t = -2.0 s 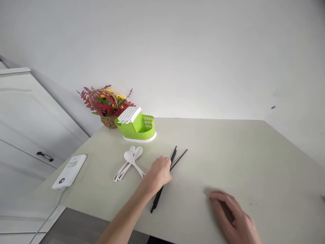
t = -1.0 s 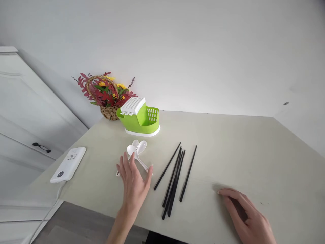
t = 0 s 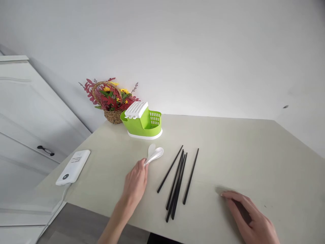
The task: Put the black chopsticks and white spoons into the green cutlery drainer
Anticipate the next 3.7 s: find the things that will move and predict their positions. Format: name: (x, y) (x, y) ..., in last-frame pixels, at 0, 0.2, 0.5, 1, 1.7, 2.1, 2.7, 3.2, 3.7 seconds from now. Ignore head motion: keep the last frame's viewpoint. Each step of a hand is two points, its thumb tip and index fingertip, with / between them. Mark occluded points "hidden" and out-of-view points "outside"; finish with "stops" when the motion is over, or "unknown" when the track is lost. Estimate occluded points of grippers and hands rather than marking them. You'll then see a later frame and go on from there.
green cutlery drainer: (142, 123) (142, 123) (142, 123) (142, 123) (142, 123) (148, 122) (210, 129) (207, 132) (207, 132)
white spoon: (151, 158) (181, 164) (223, 178) (224, 180) (216, 194) stops
white spoon: (150, 152) (177, 156) (217, 169) (218, 169) (214, 175) stops
white spoon: (155, 155) (184, 160) (229, 176) (227, 174) (221, 181) stops
left hand: (147, 166)/(148, 162) (173, 174)/(175, 170) (212, 189)/(215, 181) (210, 201)/(218, 179) (168, 122)/(163, 115) (148, 108)/(146, 104) (236, 120)/(224, 109) (172, 143)/(169, 147) (178, 163)/(167, 159)
right hand: (229, 204)/(225, 195) (228, 202)/(224, 194) (229, 202)/(224, 195) (231, 200)/(223, 192) (238, 201)/(233, 206) (238, 202)/(233, 206) (236, 200)/(230, 204) (235, 200)/(229, 203) (231, 200)/(226, 201)

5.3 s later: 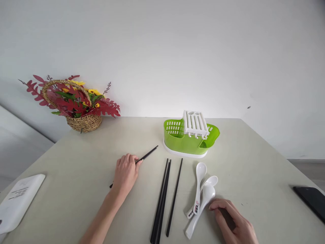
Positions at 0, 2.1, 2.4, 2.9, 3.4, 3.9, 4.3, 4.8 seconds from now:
pair of black chopsticks: (135, 166) (132, 157) (144, 166) (149, 166) (172, 115) (176, 123) (179, 122) (179, 122)
left hand: (140, 160)/(138, 163) (134, 159)/(130, 172) (146, 165)/(137, 176) (147, 168)/(142, 178) (148, 166)/(144, 181) (153, 170)/(148, 183) (154, 169)/(148, 183) (155, 169)/(151, 183)

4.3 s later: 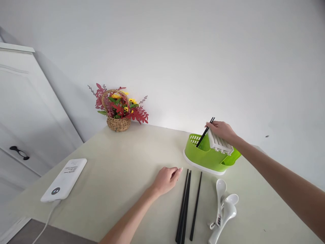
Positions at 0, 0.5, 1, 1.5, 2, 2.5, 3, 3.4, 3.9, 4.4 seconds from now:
pair of black chopsticks: (183, 205) (183, 205) (183, 205) (178, 200) (163, 169) (159, 168) (160, 169) (158, 170) (169, 172) (187, 171)
left hand: (182, 170)/(175, 182) (183, 171)/(177, 182) (188, 192)/(178, 192) (181, 183)/(177, 183) (168, 167)/(168, 166) (167, 163)/(163, 166) (169, 164)/(163, 168) (163, 168)/(166, 169) (176, 172)/(178, 175) (189, 171)/(189, 179)
right hand: (206, 123)/(207, 129) (204, 127)/(209, 126) (234, 182)/(231, 166) (258, 213)/(259, 205) (259, 213)/(261, 207) (259, 211)/(260, 207) (258, 211)/(260, 208) (259, 211)/(260, 209) (259, 212)/(260, 210) (222, 198)/(216, 182)

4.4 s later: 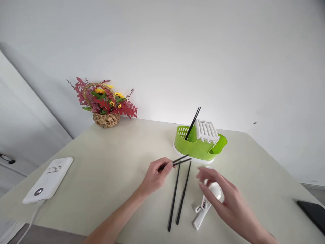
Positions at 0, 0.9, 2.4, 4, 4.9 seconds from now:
pair of black chopsticks: (172, 164) (178, 168) (172, 127) stops
pair of black chopsticks: (179, 195) (179, 195) (179, 195) (174, 180) (181, 153)
left hand: (173, 164)/(175, 171) (181, 173)/(185, 175) (173, 162)/(172, 171) (161, 153)/(163, 161) (175, 168)/(176, 169)
right hand: (203, 187)/(199, 172) (181, 160)/(182, 169) (201, 110)/(202, 105) (173, 170)/(172, 171) (173, 154)/(175, 161)

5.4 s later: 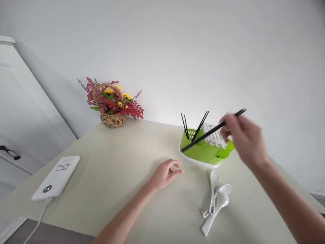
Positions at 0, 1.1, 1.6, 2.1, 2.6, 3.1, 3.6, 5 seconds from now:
pair of black chopsticks: (213, 130) (194, 127) stops
white spoon: (216, 211) (216, 211) (216, 211) (216, 211) (216, 211) (230, 231) (223, 229) hidden
left hand: (182, 170)/(182, 167) (179, 167)/(179, 171) (179, 167)/(178, 172) (179, 168)/(178, 173) (181, 167)/(179, 174) (180, 166)/(179, 173) (180, 167)/(179, 174) (179, 171)/(178, 178)
right hand: (224, 117)/(219, 125) (192, 117)/(196, 122) (191, 119)/(192, 112) (225, 195)/(213, 195) (249, 223)/(217, 214) (245, 229)/(225, 229) (233, 234)/(227, 237) unknown

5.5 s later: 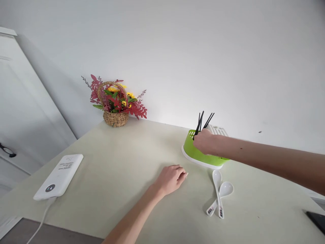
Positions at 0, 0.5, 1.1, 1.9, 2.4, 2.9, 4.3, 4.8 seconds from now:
white spoon: (218, 192) (218, 192) (218, 192) (218, 192) (216, 189) (204, 181) (195, 143) (196, 123)
left hand: (185, 174)/(184, 180) (185, 175)/(185, 181) (186, 175)/(184, 181) (185, 174)/(184, 181) (185, 174)/(184, 180) (186, 175)/(185, 181) (168, 149)/(170, 157) (173, 152)/(172, 160)

